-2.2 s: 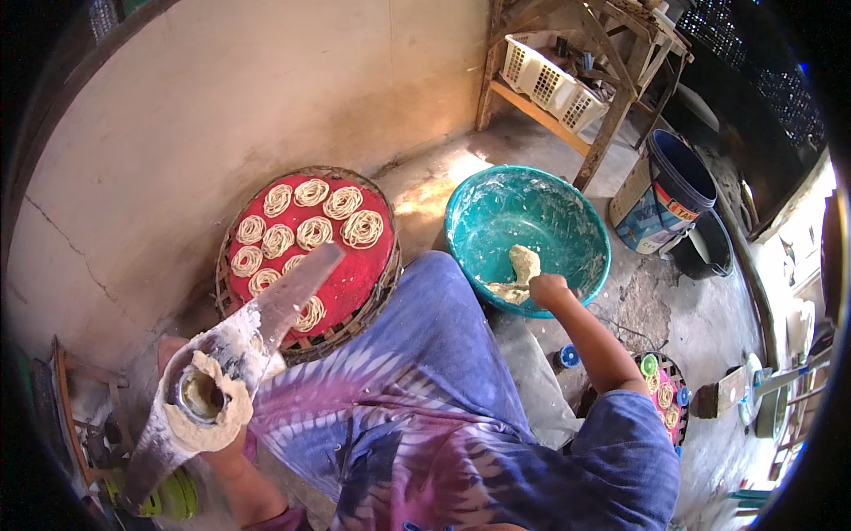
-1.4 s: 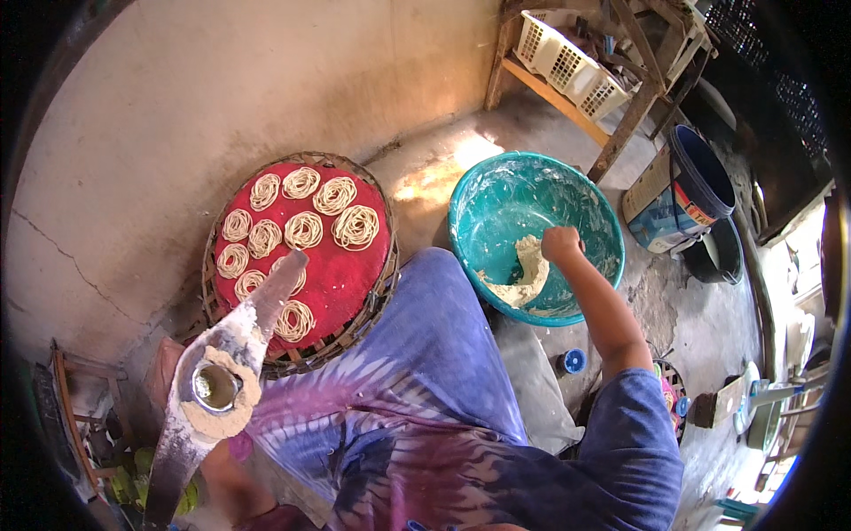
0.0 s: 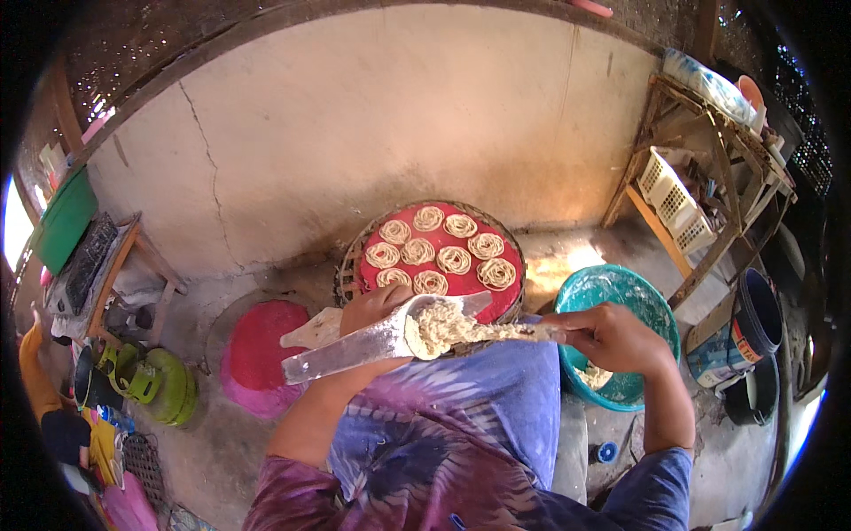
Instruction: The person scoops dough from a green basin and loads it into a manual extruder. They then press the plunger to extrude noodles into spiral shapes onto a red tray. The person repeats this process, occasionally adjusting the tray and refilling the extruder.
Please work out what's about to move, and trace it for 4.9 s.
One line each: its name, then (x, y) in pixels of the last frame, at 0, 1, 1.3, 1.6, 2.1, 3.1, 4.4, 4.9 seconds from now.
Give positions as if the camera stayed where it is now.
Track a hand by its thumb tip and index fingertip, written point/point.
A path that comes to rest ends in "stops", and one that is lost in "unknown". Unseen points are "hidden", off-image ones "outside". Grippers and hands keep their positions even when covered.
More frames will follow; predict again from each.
extruder body with brass barrel: (406, 332) (361, 319) (334, 305) (333, 310) (372, 338) (329, 294) (277, 333) (256, 349)
wooden extruder plunger: (316, 329) (316, 329) (316, 329) (316, 329) (316, 329) hidden (394, 402) (375, 414)
dough spatula: (505, 332) (429, 328) (417, 324) (414, 300) (402, 342) (399, 349) (610, 381) (610, 381)
left hand: (431, 341)/(420, 305) (378, 314)/(363, 292) (352, 298)/(338, 285) (349, 298)/(334, 283) (379, 323)/(358, 307) (345, 296)/(320, 267) (297, 339)/(288, 331) (281, 356)/(272, 352)
right hand: (556, 344)/(538, 322) (498, 347)/(467, 318) (457, 363)/(447, 338) (466, 346)/(456, 309) (458, 351)/(428, 325) (474, 395)/(451, 369) (593, 396)/(575, 369) (542, 375)/(549, 334)

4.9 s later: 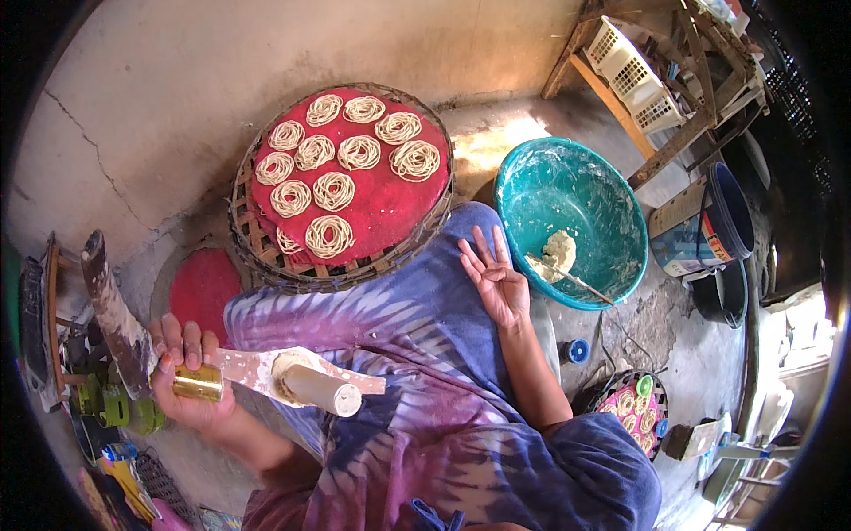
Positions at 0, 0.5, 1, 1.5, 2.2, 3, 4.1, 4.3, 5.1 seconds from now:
extruder body with brass barrel: (144, 361) (157, 342) (158, 338) (191, 318) (344, 317) (396, 243) (376, 158) (401, 159) (415, 154)
wooden extruder plunger: (300, 378) (312, 363) (308, 364) (344, 384) (399, 291) (428, 174) (375, 112) (404, 119) (449, 129)
left hand: (168, 358)/(163, 353) (183, 337)/(179, 329) (182, 339)/(177, 330) (205, 330)/(206, 316) (385, 355)/(383, 292) (275, 20)/outside (248, 79)/(279, 58) (282, 83)/(311, 66) (391, 156)/(387, 152)
right hand: (493, 278)/(494, 226) (508, 260)/(517, 279) (509, 266)/(521, 281) (448, 301)/(393, 318) (426, 366)/(436, 224) (580, 208)/(467, 286) (449, 130)/(458, 184) (475, 136)/(486, 196) (502, 186)/(480, 191)

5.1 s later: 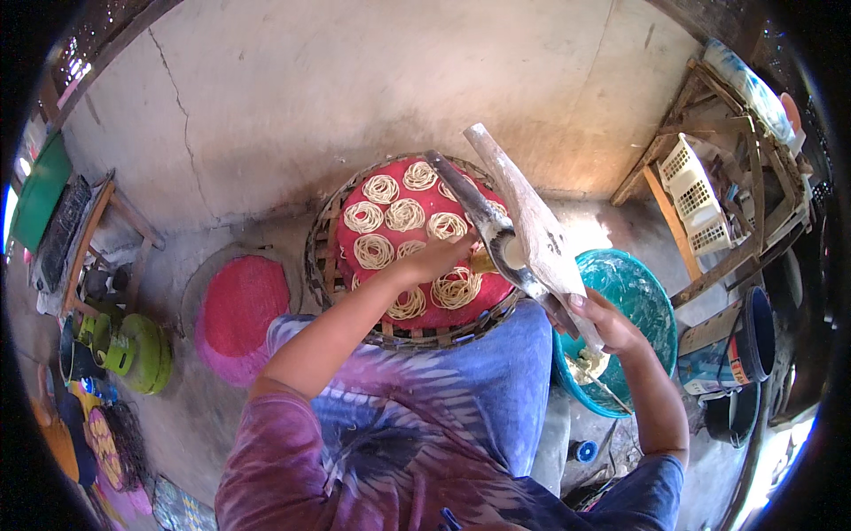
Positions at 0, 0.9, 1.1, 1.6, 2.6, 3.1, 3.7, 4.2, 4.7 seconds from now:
extruder body with brass barrel: (503, 250) (559, 307) (555, 322) (551, 326) (385, 404) stops
wooden extruder plunger: (540, 239) (599, 317) (591, 330) (586, 333) (390, 435) stops
bamboo tray with red mat of noodle spirals: (419, 244) (419, 244) (419, 244) (419, 244) (419, 244) (421, 238) (657, 378) outside outside
left hand: (476, 241)/(470, 233) (422, 285)/(444, 282) (429, 287)/(446, 285) (424, 280)/(441, 274) (310, 291)/(295, 266) (314, 268)/(304, 235) (307, 223)/(315, 192) (356, 201)/(373, 183) (342, 199)/(361, 184)
right hand: (570, 298)/(546, 295) (603, 367)/(539, 338) (594, 377)/(528, 352) (590, 378)/(525, 355) (542, 264)/(537, 264) (514, 208)/(505, 217) (697, 460)/(697, 446) outside outside

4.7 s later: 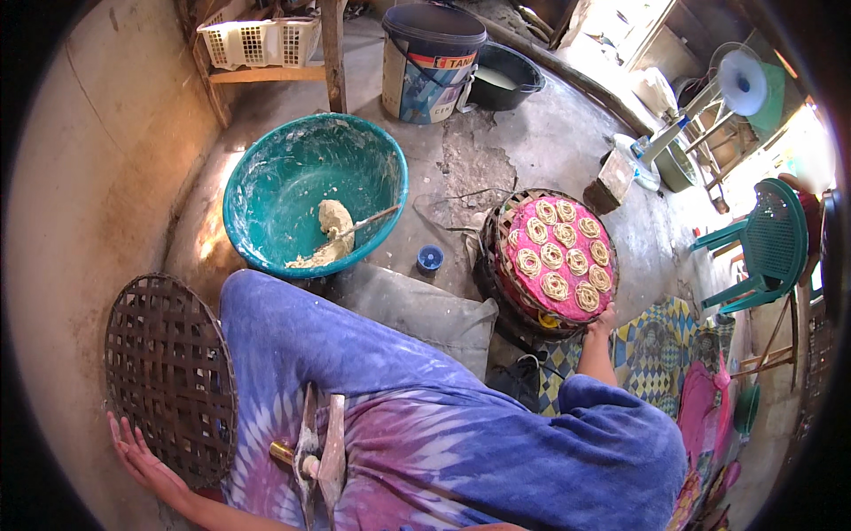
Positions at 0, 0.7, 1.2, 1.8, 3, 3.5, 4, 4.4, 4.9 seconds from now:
extruder body with brass barrel: (304, 459) (304, 459) (304, 459) (306, 455) (279, 432) (192, 466) (164, 440) (161, 441) (166, 422)
wooden extruder plunger: (331, 465) (331, 465) (331, 465) (334, 463) (317, 412) (147, 448) (134, 445) (131, 445) (137, 416)
bamboo tray with red mat of noodle spirals: (556, 258) (464, 341) stops
round pink mesh mat: outside outside outside outside (163, 395) (169, 392) stops
left hand: (117, 444)/(109, 419) (160, 493)/(153, 478) (267, 508)/(258, 518) (262, 527)/(260, 526) (198, 380)/(193, 369) unknown
right hand: (611, 298)/(598, 289) (611, 248)/(612, 254) (345, 399)/(300, 386) (360, 404)/(305, 400) (379, 368)/(326, 361) (189, 360)/(241, 413) (131, 413)/(172, 405) (128, 419)/(165, 390) (147, 375)/(195, 378)

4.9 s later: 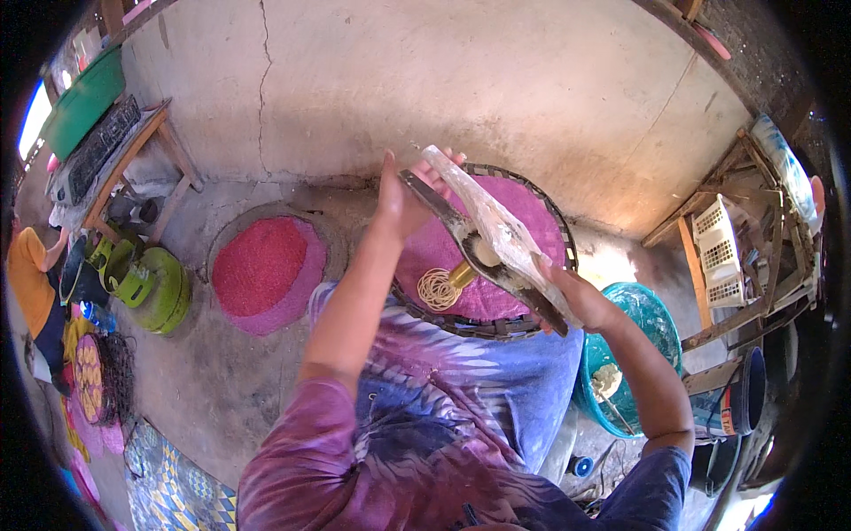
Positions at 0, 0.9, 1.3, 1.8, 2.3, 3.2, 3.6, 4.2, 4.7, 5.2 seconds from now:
extruder body with brass barrel: (479, 258) (508, 249) (507, 261) (512, 273) (520, 272) (547, 264) (552, 266) (555, 266) (556, 270) (566, 267)
wooden extruder plunger: (505, 236) (547, 244) (546, 248) (528, 248) (537, 252) (575, 255) (585, 259) (573, 246) (576, 253) (590, 255)
left hand: (404, 153)/(438, 157) (450, 239)/(455, 218) (418, 135)/(473, 136) (417, 164)/(449, 164) (441, 162)/(468, 168) (503, 265)/(493, 247) (476, 131)/(529, 149) (481, 155)/(505, 161) (494, 165)/(520, 171) (539, 247)/(533, 259)
right hand: (543, 256)/(528, 299) (576, 274)/(546, 307) (581, 261)/(550, 300) (565, 260)/(564, 313) (575, 275)/(566, 312) (599, 287)/(574, 311) (612, 283)/(583, 316) (606, 262)/(595, 308) (606, 274)/(592, 309) (613, 285)/(590, 306)

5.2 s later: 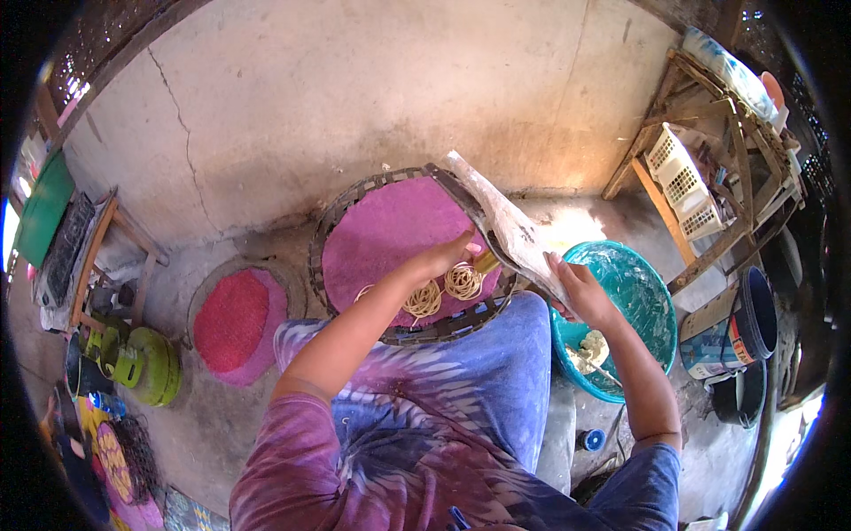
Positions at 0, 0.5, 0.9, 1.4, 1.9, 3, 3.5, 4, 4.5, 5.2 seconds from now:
extruder body with brass barrel: (497, 250) (508, 238) (496, 218) (497, 220) (499, 229) (551, 220) (567, 308) (565, 304) (576, 303) (579, 300)
wooden extruder plunger: (516, 231) (531, 223) (519, 202) (504, 199) (509, 209) (569, 210) (587, 314) (585, 311) (596, 307) (599, 303)
woven bamboo tray: (414, 255) (414, 255) (414, 255) (414, 255) (414, 255) (414, 255) (414, 255) (414, 255) (414, 255) (397, 249)
left hand: (473, 236)/(476, 248) (467, 262)/(462, 238) (395, 123)/(437, 119) (407, 140)/(423, 145) (414, 149)/(430, 157) (477, 226)/(474, 218) (439, 264)/(438, 256) (449, 254)/(450, 252) (473, 327)/(489, 331) (299, 277)/(305, 284)
right hand: (553, 255)/(539, 282) (564, 248)/(548, 278) (557, 217)/(550, 262) (540, 204)/(554, 252) (542, 216)/(553, 256) (592, 246)/(573, 277) (578, 346)/(542, 353) (577, 344)/(542, 352) (584, 341)/(549, 347) (589, 334)/(555, 342)

